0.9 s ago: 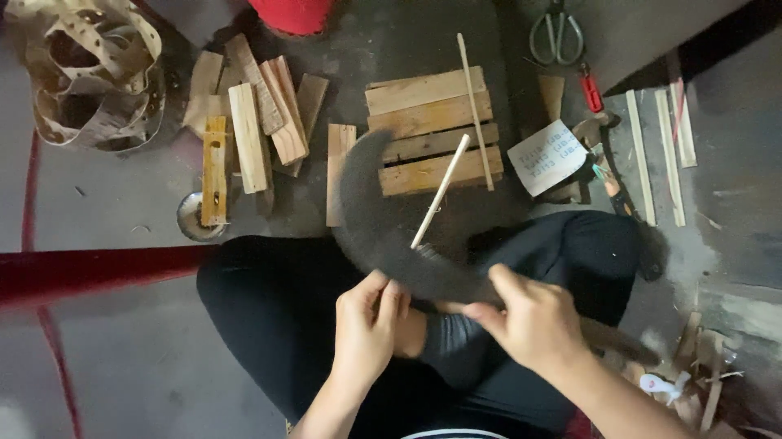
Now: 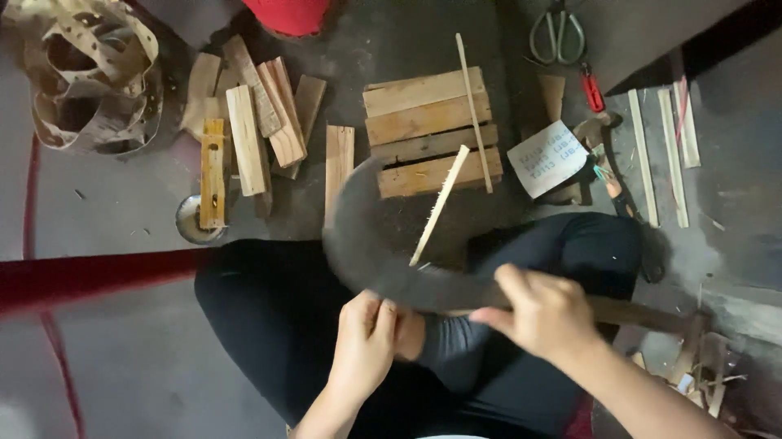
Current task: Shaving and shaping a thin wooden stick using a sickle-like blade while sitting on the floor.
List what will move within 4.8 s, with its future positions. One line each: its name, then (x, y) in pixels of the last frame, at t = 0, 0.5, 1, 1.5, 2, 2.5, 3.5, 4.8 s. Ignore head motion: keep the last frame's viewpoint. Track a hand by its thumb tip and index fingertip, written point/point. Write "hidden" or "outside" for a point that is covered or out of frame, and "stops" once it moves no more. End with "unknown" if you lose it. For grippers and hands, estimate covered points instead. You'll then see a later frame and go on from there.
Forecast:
curved sickle with long wooden handle: (483, 296) (489, 259) (494, 228) (484, 227) (484, 227) (484, 227) (546, 217) (614, 150)
pale shaved wooden stick: (423, 241) (383, 247) (379, 240) (552, 226) (680, 143) stops
thin tan wooden stick: (474, 113) (474, 113) (474, 113) (474, 113) (474, 113) (477, 104) (545, 100) (545, 100)
left hand: (389, 302)/(388, 328) (368, 278)/(393, 275) (390, 260)/(398, 253) (495, 261)/(482, 222) (387, 247)/(357, 216) (349, 214)/(340, 202) (346, 221)/(332, 205) (389, 1)/outside
right hand: (475, 320)/(506, 288) (594, 152)/(575, 217) (461, 206)/(487, 200) (557, 288)/(543, 287) (661, 159)/(684, 146) (494, 161)/(502, 159) (531, 226)/(542, 201) (599, 152)/(609, 133)

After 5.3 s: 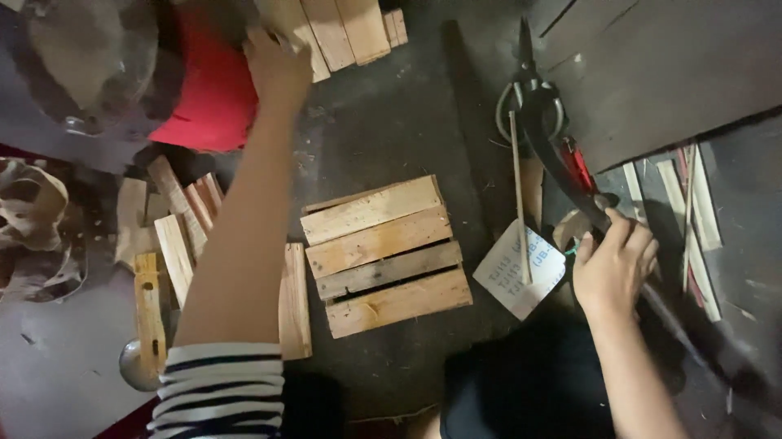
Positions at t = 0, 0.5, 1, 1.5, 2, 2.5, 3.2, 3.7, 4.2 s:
wooden slat panel with two crosspieces: (332, 19) (330, 30) (366, 11) (393, 263) (384, 255) (388, 255) (381, 260) stops
left hand: (303, 51)/(264, 23) (287, 19)/(280, 10) (313, 72)/(305, 56) (354, 300)/(347, 296) (305, 288)/(305, 271) (368, 337)/(344, 292) outside unknown
right hand: (591, 241)/(612, 218) (583, 238)/(597, 218) (600, 235)/(607, 225) (542, 266)/(482, 256) (466, 286)/(464, 265) (462, 289)/(463, 273) (518, 261)/(515, 257) (571, 275)/(582, 272) (557, 243)/(559, 244)

